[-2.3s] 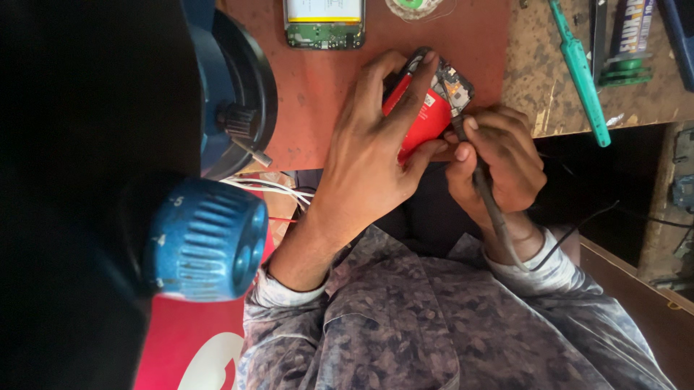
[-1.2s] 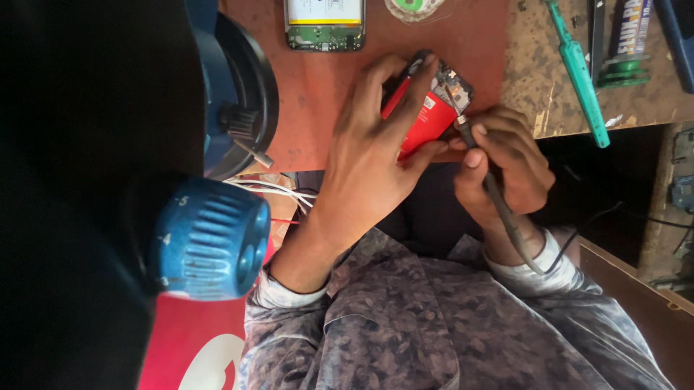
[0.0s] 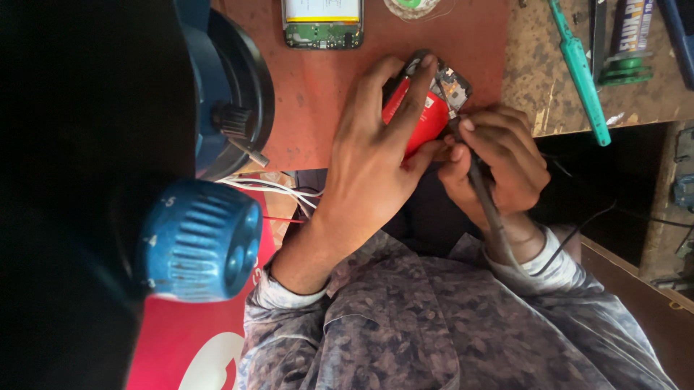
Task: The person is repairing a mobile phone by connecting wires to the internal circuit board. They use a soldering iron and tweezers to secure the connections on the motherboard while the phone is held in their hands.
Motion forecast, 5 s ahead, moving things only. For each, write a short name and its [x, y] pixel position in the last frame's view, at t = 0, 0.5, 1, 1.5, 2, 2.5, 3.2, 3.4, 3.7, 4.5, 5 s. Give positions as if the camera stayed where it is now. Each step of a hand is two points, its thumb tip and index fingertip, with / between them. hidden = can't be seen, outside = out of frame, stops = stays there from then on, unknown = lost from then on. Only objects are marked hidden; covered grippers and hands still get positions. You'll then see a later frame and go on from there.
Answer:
opened phone with red battery: [423, 114] [426, 109] [398, 55] [397, 54] [392, 41] [401, 24] outside outside outside [380, 33] [386, 39]
soldering iron: [475, 175] [547, 161] [617, 104] [612, 76] [639, 64] [652, 74] outside [646, 100] [607, 109] [572, 157] [565, 160]
black tweezers: [599, 38] [599, 38] [599, 38] hidden hidden hidden [653, 18] [570, 77] [450, 100] [345, 139] [350, 139]
left hand: [432, 144]/[428, 67] [434, 142]/[438, 54] [421, 118]/[483, 17] [463, 99]/[459, 4] [465, 104]/[390, 19] [434, 93]/[372, 4] [441, 88]/outside [487, 105]/[503, 40] [448, 80]/[450, 64] [387, 113]/[384, 107] [392, 115]/[393, 114]
right hand: [458, 143]/[468, 127] [554, 156]/[554, 117] [598, 70]/[629, 47] [614, 50]/[632, 19] [642, 26]/outside [682, 37]/outside [660, 19]/outside [547, 69]/[638, 36] [497, 101]/[595, 31] [488, 119]/[495, 106] [482, 124]/[495, 109]

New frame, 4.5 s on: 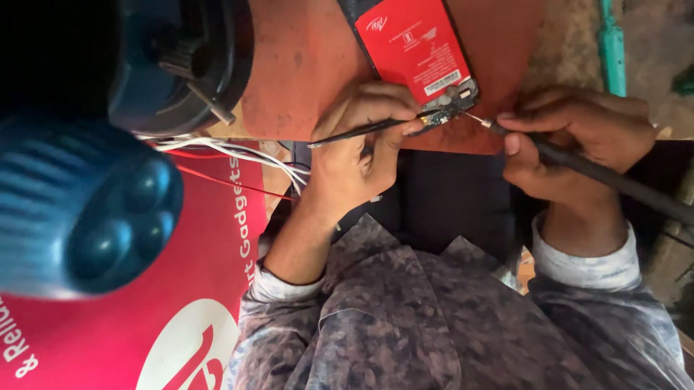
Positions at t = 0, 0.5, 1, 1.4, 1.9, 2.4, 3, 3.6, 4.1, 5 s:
opened phone with red battery: [407, 38] [412, 43] [420, 40] [421, 42] [421, 43] [423, 43] [421, 48] [417, 55] stops
soldering iron: [586, 168] [579, 170] [582, 171] [582, 171] [582, 171] [587, 172] [589, 175] [539, 167] [532, 167] [538, 161]
black tweezers: [371, 128] [377, 129] [384, 127] [384, 129] [384, 132] [381, 135] [385, 140] [376, 137] [375, 138] [381, 134]
left hand: [406, 116]/[405, 109] [411, 118]/[414, 115] [417, 119]/[422, 113] [420, 118]/[422, 113] [421, 121]/[421, 118] [427, 123]/[422, 118] [430, 130]/[424, 125] [421, 129]/[419, 124] [419, 129]/[415, 122] [414, 131]/[417, 121]
right hand: [504, 129]/[511, 116] [498, 132]/[510, 120] [502, 137]/[516, 121] [503, 135]/[517, 121] [502, 137]/[514, 120] [507, 138]/[520, 119] [513, 140]/[521, 119] [465, 146]/[490, 108] [457, 141]/[487, 109] [464, 134]/[486, 99]

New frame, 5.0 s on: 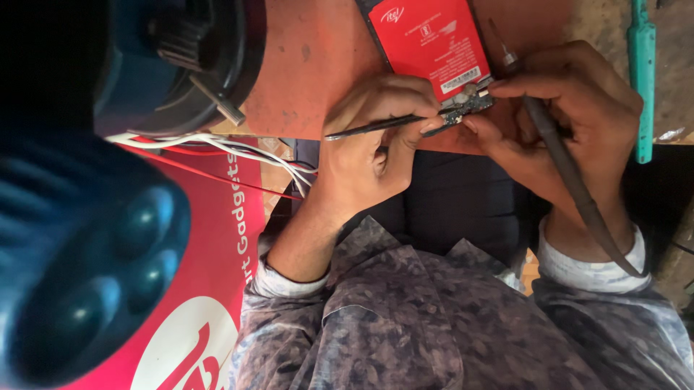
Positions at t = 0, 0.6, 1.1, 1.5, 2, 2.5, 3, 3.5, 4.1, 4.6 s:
opened phone with red battery: [425, 34] [425, 34] [428, 30] [429, 26] [432, 26] [430, 24] [428, 22] [427, 21] [429, 21] [433, 20]
soldering iron: [556, 149] [562, 150] [569, 151] [577, 145] [575, 150] [586, 163] [586, 161] [604, 169] [602, 165] [600, 171]
black tweezers: [385, 124] [381, 122] [386, 123] [377, 125] [380, 131] [383, 140] [388, 148] stops
left hand: [420, 117]/[425, 107] [419, 117]/[424, 109] [425, 114]/[428, 105] [421, 111]/[424, 103] [430, 115]/[424, 110] [437, 119]/[428, 115] [436, 122]/[429, 121] stops
right hand: [475, 119]/[502, 81] [473, 121]/[505, 83] [485, 111]/[515, 81] [505, 107]/[529, 73] [503, 116]/[527, 83] [517, 126]/[525, 100] [521, 125]/[522, 99] [537, 123]/[540, 106] [523, 123]/[534, 111] [525, 132]/[530, 115]

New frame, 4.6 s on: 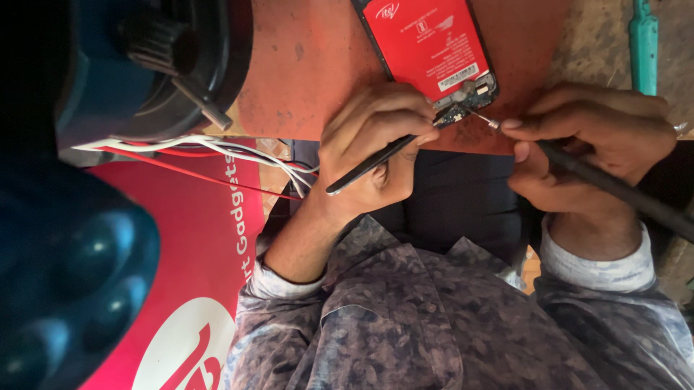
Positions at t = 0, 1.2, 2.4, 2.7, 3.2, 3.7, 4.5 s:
soldering iron: [591, 173] [596, 171] [592, 166] [594, 166] [592, 168] [605, 165] [540, 152]
black tweezers: [381, 156] [382, 165] [374, 165] [376, 164] [378, 165] stops
left hand: [428, 124]/[424, 127] [432, 133]/[421, 132] [425, 131]/[413, 130] [425, 129]/[415, 130] [425, 131]/[415, 132] [422, 132]/[415, 132] [430, 139]/[413, 134]
right hand: [517, 137]/[521, 120] [526, 129]/[532, 117] [511, 125]/[521, 112] [516, 125]/[526, 111] [508, 135]/[521, 116] [527, 122]/[533, 112] [458, 127]/[492, 96]

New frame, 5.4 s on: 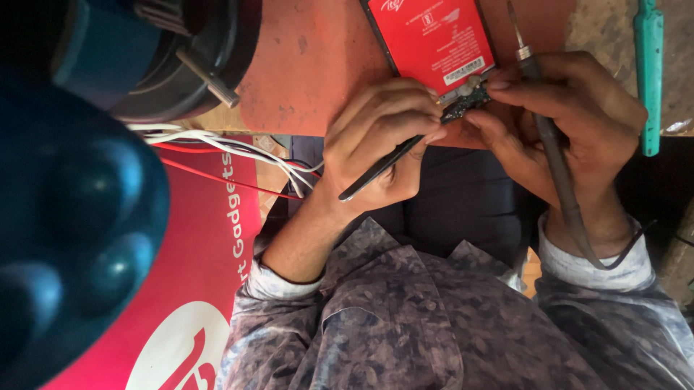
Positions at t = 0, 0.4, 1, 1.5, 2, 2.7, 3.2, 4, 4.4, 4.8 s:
soldering iron: [552, 148] [596, 165] [599, 167] [599, 165] [602, 164] [600, 164] [609, 165] [558, 141] [554, 133] [555, 132]
right hand: [467, 126]/[504, 83] [520, 131]/[540, 104] [523, 126]/[538, 107] [531, 122]/[536, 108] [534, 121]/[543, 105] [530, 128]/[538, 108] [526, 109]/[537, 89] [477, 127]/[519, 77] [479, 120]/[515, 70] [480, 114]/[517, 68]

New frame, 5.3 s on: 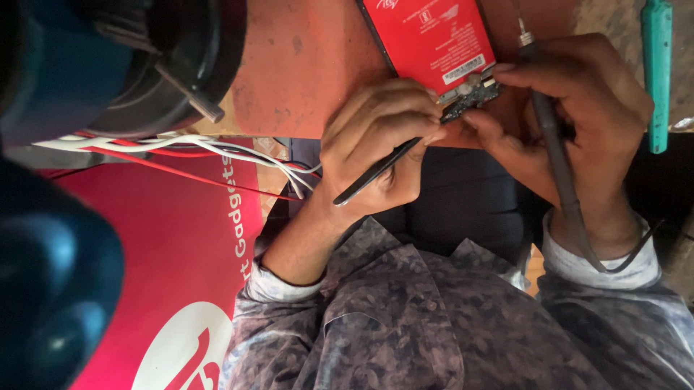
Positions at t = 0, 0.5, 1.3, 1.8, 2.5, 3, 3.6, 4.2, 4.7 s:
opened phone with red battery: [423, 25] [424, 26] outside outside [447, 7] [437, 8] [433, 17] stops
soldering iron: [551, 135] [553, 135] outside [670, 103] [676, 122] [644, 158] [622, 153] [620, 148] [623, 146]
black tweezers: [385, 164] [388, 166] [396, 146] [407, 154] [402, 159] [395, 160] stops
left hand: [440, 124]/[430, 121] [437, 123]/[431, 124] [442, 104]/[442, 105] [453, 114]/[452, 119] [452, 120]/[449, 122] [445, 121]/[441, 123] stops
right hand: [470, 123]/[510, 70] [477, 121]/[513, 70] [653, 17]/[667, 12] [634, 19]/[623, 1] [643, 42]/[643, 2] [547, 120]/[561, 92] [525, 120]/[538, 92] stops

